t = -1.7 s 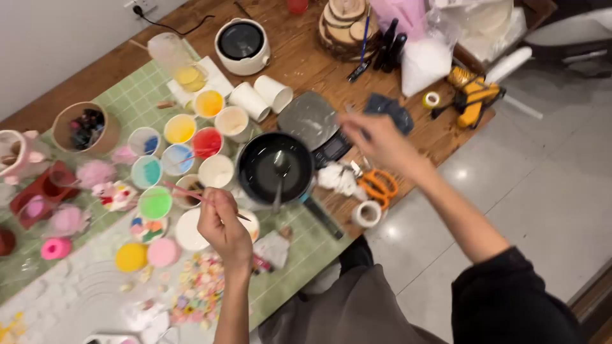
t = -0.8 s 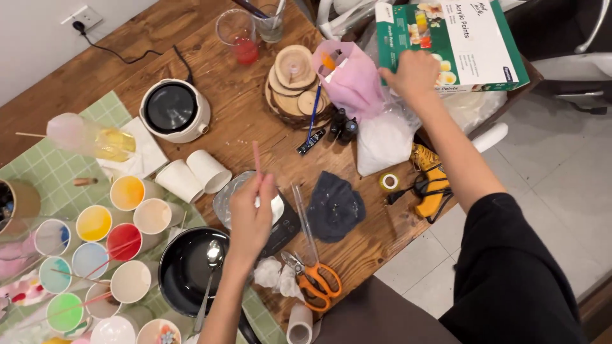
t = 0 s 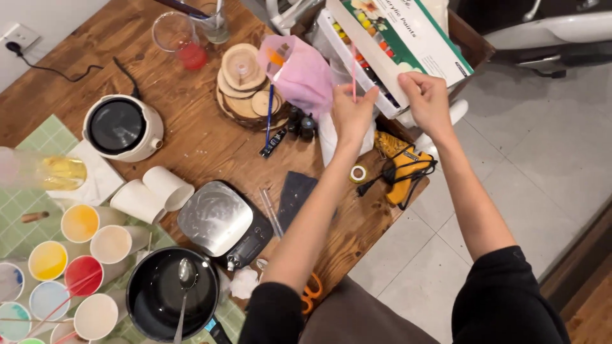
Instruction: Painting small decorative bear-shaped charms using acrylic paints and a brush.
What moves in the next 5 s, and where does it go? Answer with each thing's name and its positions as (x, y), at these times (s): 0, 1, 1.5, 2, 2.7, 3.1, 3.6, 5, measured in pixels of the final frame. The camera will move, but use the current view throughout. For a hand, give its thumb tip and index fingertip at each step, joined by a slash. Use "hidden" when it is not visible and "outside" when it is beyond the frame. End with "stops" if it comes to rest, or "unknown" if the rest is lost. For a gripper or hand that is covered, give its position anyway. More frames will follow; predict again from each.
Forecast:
pink paintbrush: (354, 84) (315, 114) (314, 115) (312, 118) (320, 118) (327, 122) (345, 109) outside
green and white acrylic paints box: (406, 40) (400, 27) (398, 31) (398, 31) (398, 31) (408, 43) (382, 68) hidden
white tray of paint tubes: (359, 62) (329, 80) (326, 82) (326, 85) (332, 86) (337, 91) (352, 94) hidden
green paint tube: hidden (358, 67) (353, 71) (359, 54) (371, 21) (376, 72) (377, 95) outside
left hand: (377, 91)/(358, 89) (332, 117)/(324, 116) (330, 117)/(323, 115) (328, 117)/(322, 116) (333, 118)/(327, 118) (345, 123)/(337, 123) (357, 122)/(356, 121) outside
right hand: (400, 78)/(393, 82) (390, 73)/(392, 66) (364, 72)/(354, 65) (352, 75)/(350, 73) (356, 28)/(362, 23) (373, 80)/(380, 73) (371, 102)/(376, 85) outside

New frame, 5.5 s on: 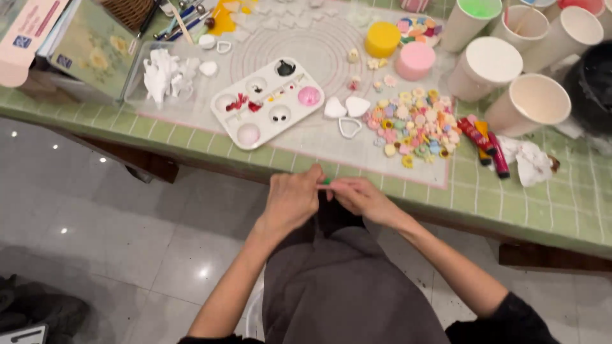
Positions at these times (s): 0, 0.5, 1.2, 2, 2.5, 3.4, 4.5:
pink paintbrush: (320, 186) (320, 198) (307, 153) (302, 137) (298, 132) (159, 124) (411, 128)
green paint tube: (328, 182) (335, 197) (324, 159) (314, 137) (310, 140) (348, 134) (587, 133)
white paint palette: (268, 102) (268, 102) (268, 102) (268, 102) (268, 102) (213, 98) (476, 122)
left hand: (321, 183)/(318, 179) (315, 185)/(312, 179) (309, 153)/(309, 153) (299, 134)/(295, 132) (300, 134)/(291, 152) (189, 128)/(190, 134) (431, 145)/(424, 144)
right hand: (335, 187)/(330, 200) (329, 190)/(318, 201) (317, 167)/(313, 156) (310, 144)/(306, 146) (308, 147)/(312, 138) (340, 139)/(342, 125) (579, 137)/(587, 124)

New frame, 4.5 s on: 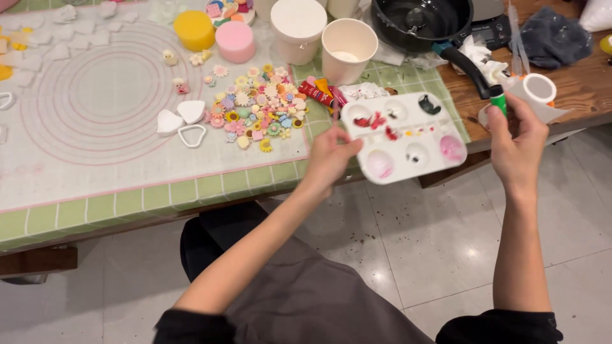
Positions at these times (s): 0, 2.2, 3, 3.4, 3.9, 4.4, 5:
pink paintbrush: (335, 129) (314, 145) stops
green paint tube: (498, 103) (351, 128) stops
white paint palette: (404, 136) hidden (421, 112) stops
black saucepan: (421, 17) (421, 17) (432, 17) outside (268, 26) (171, 36) (122, 51)
metal spoon: (406, 24) (406, 24) (406, 24) (398, 17) (252, 46) (122, 62) (72, 93)
left hand: (360, 142)/(353, 142) (189, 118)/(180, 103) (178, 105)/(172, 93) (334, 87)/(334, 58) (251, 75)/(246, 76) (49, 74)/(14, 60) outside

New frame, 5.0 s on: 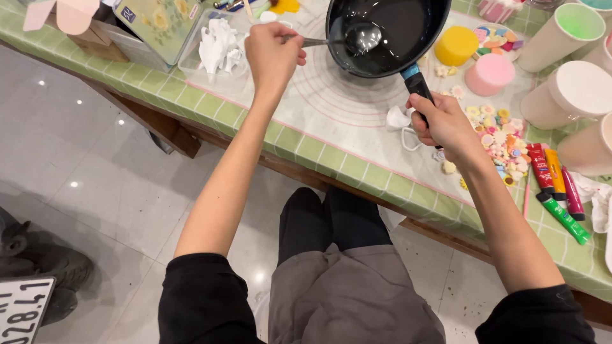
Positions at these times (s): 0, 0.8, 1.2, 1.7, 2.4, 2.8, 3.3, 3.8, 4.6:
black saucepan: (387, 27) (374, 30) (377, 30) (382, 30) (385, 28) (391, 23) (390, 21) (405, 9) outside
metal spoon: (330, 41) (293, 42) (293, 45) (294, 47) (288, 55) (298, 55) (295, 60) (291, 51) (296, 59)
left hand: (298, 36)/(299, 38) (260, 47)/(262, 52) (261, 48)/(263, 53) (262, 50)/(264, 54) (264, 56)/(265, 60) (284, 58)/(283, 62) (268, 58)/(268, 62) (250, 52)/(254, 54) (269, 47)/(273, 50)
right hand: (413, 97)/(411, 109) (404, 91)/(402, 105) (407, 92)/(404, 104) (411, 92)/(407, 105) (413, 90)/(409, 103) (415, 85)/(409, 97) (412, 83)/(405, 94) (430, 69)/(423, 82) (496, 57)/(480, 66)

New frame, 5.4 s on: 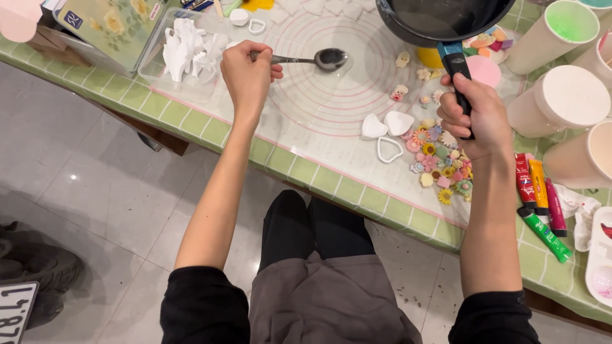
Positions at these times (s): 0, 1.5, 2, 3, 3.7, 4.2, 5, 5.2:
metal spoon: (300, 60) (297, 77) (293, 91) (282, 96) (253, 103) (263, 90) (268, 74) (249, 70)
left hand: (266, 48)/(272, 51) (261, 65)/(266, 68) (252, 79)/(259, 80) (241, 84)/(247, 86) (209, 93)/(215, 93) (219, 82)/(225, 82) (230, 68)/(236, 69) (210, 67)/(215, 66)

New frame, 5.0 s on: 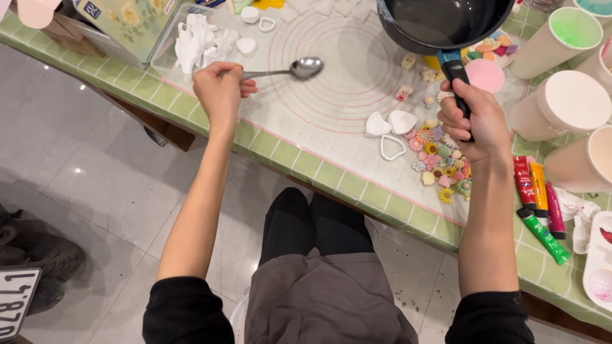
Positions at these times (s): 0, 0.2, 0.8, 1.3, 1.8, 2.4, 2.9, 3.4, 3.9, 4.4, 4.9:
black saucepan: (445, 13) (448, 13) (450, 11) (450, 10) (451, 9) stops
metal spoon: (274, 73) (255, 69) (284, 59) (286, 62) (262, 56) (263, 55) (309, 53) (327, 75) (315, 55) (291, 47) (249, 70)
left hand: (237, 66)/(243, 67) (218, 65)/(223, 64) (251, 53)/(256, 55) (251, 54)/(256, 55) (229, 53)/(236, 55) (228, 54)/(233, 53) (281, 46)/(288, 49) (295, 61)/(300, 65) (286, 46)/(291, 49) (263, 42)/(269, 44) (214, 70)/(219, 69)

